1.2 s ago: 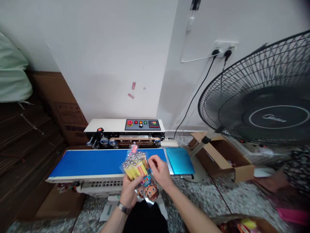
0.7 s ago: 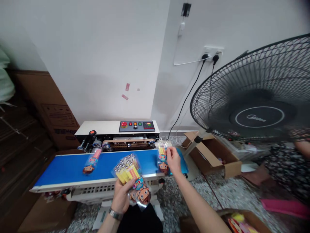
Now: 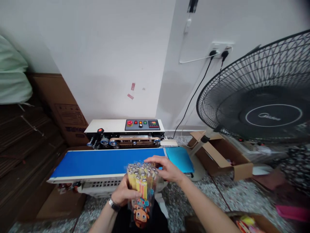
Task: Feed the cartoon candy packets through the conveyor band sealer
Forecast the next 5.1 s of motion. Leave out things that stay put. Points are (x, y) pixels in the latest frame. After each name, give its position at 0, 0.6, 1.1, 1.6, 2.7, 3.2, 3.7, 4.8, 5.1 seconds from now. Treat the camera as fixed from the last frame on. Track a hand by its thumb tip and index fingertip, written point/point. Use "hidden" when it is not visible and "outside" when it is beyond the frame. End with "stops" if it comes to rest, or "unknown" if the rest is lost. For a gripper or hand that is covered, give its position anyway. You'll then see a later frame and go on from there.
bunch of cartoon candy packets: (142, 193) (142, 186) (142, 186) (142, 180) (138, 181) stops
cartoon candy packet: hidden (155, 165) (163, 154) (134, 152) (134, 152) hidden hidden hidden hidden
cartoon candy packet: hidden hidden hidden hidden (167, 156) (148, 154) (148, 154) hidden hidden
cartoon candy packet: hidden hidden hidden hidden hidden hidden (152, 163) (125, 155) (125, 155)
left hand: (140, 196)/(143, 175) (143, 187)/(143, 173) (142, 183)/(141, 176) (143, 179)/(141, 171) (140, 179)/(138, 172) (140, 178)/(138, 169) (140, 177)/(137, 166) stops
right hand: (150, 169)/(144, 163) (156, 165)/(155, 160) (163, 150)/(164, 147) (152, 164)/(150, 165) (168, 149)/(167, 148) (151, 155)/(149, 150) (156, 156)/(153, 156) (145, 162)/(141, 157) (146, 162)/(143, 153)

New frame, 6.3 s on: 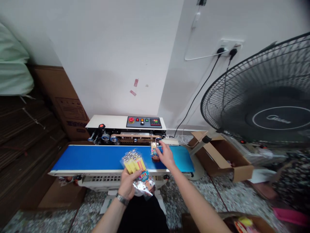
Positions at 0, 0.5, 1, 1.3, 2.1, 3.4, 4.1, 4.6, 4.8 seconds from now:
cartoon candy packet: (155, 151) (124, 151) (124, 151) (124, 151) hidden hidden hidden hidden hidden
cartoon candy packet: hidden (158, 160) (154, 152) (138, 149) (138, 149) hidden hidden hidden hidden
cartoon candy packet: hidden hidden hidden hidden (146, 179) (143, 150) (143, 150) (143, 150) hidden
cartoon candy packet: hidden hidden hidden hidden hidden hidden (164, 152) (135, 149) (135, 149)
left hand: (142, 169)/(139, 163) (140, 166)/(138, 160) (143, 167)/(138, 160) (143, 167)/(140, 159) (144, 171)/(140, 162) (141, 168)/(140, 162) (140, 169)/(138, 164) (138, 164)/(139, 159) (141, 165)/(140, 159)
right hand: (156, 149)/(157, 143) (158, 153)/(159, 149) (155, 150)/(156, 143) (146, 165)/(145, 153) (149, 164)/(146, 156) (147, 158)/(146, 154) (165, 145)/(165, 142) (144, 167)/(144, 159) (147, 164)/(149, 158)

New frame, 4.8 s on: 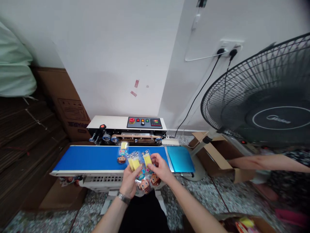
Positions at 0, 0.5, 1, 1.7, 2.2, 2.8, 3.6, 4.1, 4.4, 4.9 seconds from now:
bunch of cartoon candy packets: (138, 172) (139, 176) (138, 178) (138, 178) (140, 175) (138, 176) (143, 180) (142, 179) hidden hidden
cartoon candy packet: (151, 168) (150, 179) (149, 183) (168, 155) (147, 152) (147, 152) hidden hidden hidden hidden
cartoon candy packet: hidden hidden hidden hidden hidden (169, 155) (129, 153) (129, 153) (129, 153) hidden
cartoon candy packet: hidden hidden hidden hidden hidden hidden hidden (148, 176) (163, 156) (156, 153)
left hand: (142, 166)/(141, 159) (146, 171)/(142, 163) (146, 173)/(142, 164) (142, 169)/(139, 167) (143, 168)/(142, 162) (141, 169)/(140, 165) (146, 171)/(145, 165) (147, 170)/(144, 163) (143, 170)/(142, 168) (139, 164)/(140, 164)
right hand: (148, 164)/(150, 158) (146, 168)/(145, 160) (146, 169)/(143, 164) (167, 147)/(168, 146) (149, 159)/(149, 157) (172, 146)/(170, 148) (144, 166)/(141, 158) (148, 165)/(146, 161) (164, 149)/(163, 150) (158, 149)/(159, 143)

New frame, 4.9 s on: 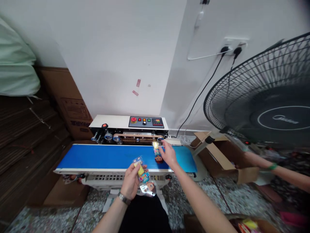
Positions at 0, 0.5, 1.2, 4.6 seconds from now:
cartoon candy packet: (157, 152) (127, 153) (127, 153) hidden
cartoon candy packet: (144, 177) (158, 162) (149, 153) hidden
left hand: (140, 164)/(141, 163) (141, 162)/(141, 157) (145, 183)/(143, 177) (160, 199)/(157, 188)
right hand: (159, 148)/(160, 143) (157, 162)/(158, 158) (168, 161)/(169, 151) unknown

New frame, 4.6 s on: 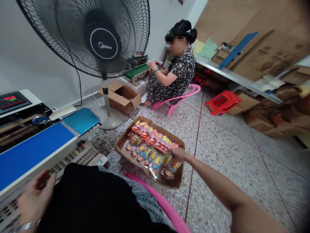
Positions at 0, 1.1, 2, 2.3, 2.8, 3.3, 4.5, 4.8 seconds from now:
bunch of cartoon candy packets: (170, 166) (18, 169) (12, 169) (14, 167) (7, 174) (7, 172) (9, 172) (10, 171)
cartoon candy packet: hidden hidden (58, 127) (4, 144) (4, 144) (4, 144) hidden hidden
cartoon candy packet: hidden hidden hidden hidden (44, 131) (27, 139) hidden hidden
cartoon candy packet: hidden hidden hidden hidden hidden hidden (33, 139) outside
left hand: (62, 169)/(56, 166) (9, 167)/(6, 162) (3, 166)/outside (4, 165)/outside (4, 166)/outside (3, 167)/outside stops
right hand: (172, 161)/(168, 154) (27, 158)/(27, 149) (52, 124)/(58, 119) (23, 145)/(29, 142) (46, 127)/(56, 120) (31, 133)/(34, 130) (36, 129)/(36, 129) (15, 149)/(23, 151)

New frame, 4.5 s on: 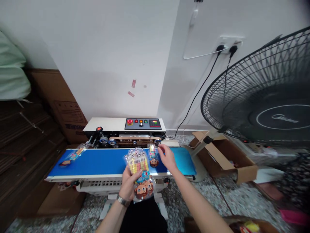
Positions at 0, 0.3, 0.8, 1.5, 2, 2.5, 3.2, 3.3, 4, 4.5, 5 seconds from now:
bunch of cartoon candy packets: (140, 173) (141, 174) (139, 175) (143, 175) (139, 174) (140, 176) (137, 177) (137, 176) (142, 178) (139, 179) (143, 180)
cartoon candy packet: (154, 155) (134, 149) (134, 149) hidden hidden hidden hidden hidden hidden hidden hidden
cartoon candy packet: hidden hidden (168, 154) (125, 157) (125, 157) hidden hidden hidden hidden hidden hidden
cartoon candy packet: hidden hidden hidden hidden (158, 162) (157, 154) (108, 156) (108, 156) (108, 156) hidden hidden
cartoon candy packet: hidden hidden hidden hidden hidden hidden (165, 158) (168, 156) (136, 151) stops
cartoon candy packet: hidden hidden hidden hidden hidden hidden hidden hidden hidden (167, 155) (141, 152)
right hand: (159, 149)/(157, 148) (151, 162)/(150, 164) (170, 146)/(169, 147) (155, 156)/(152, 157) (164, 152)/(161, 153) (160, 146)/(158, 144) (170, 149)/(169, 151) (173, 148)/(171, 150) (150, 160)/(148, 162) (171, 147)/(169, 149) (149, 159)/(148, 154)

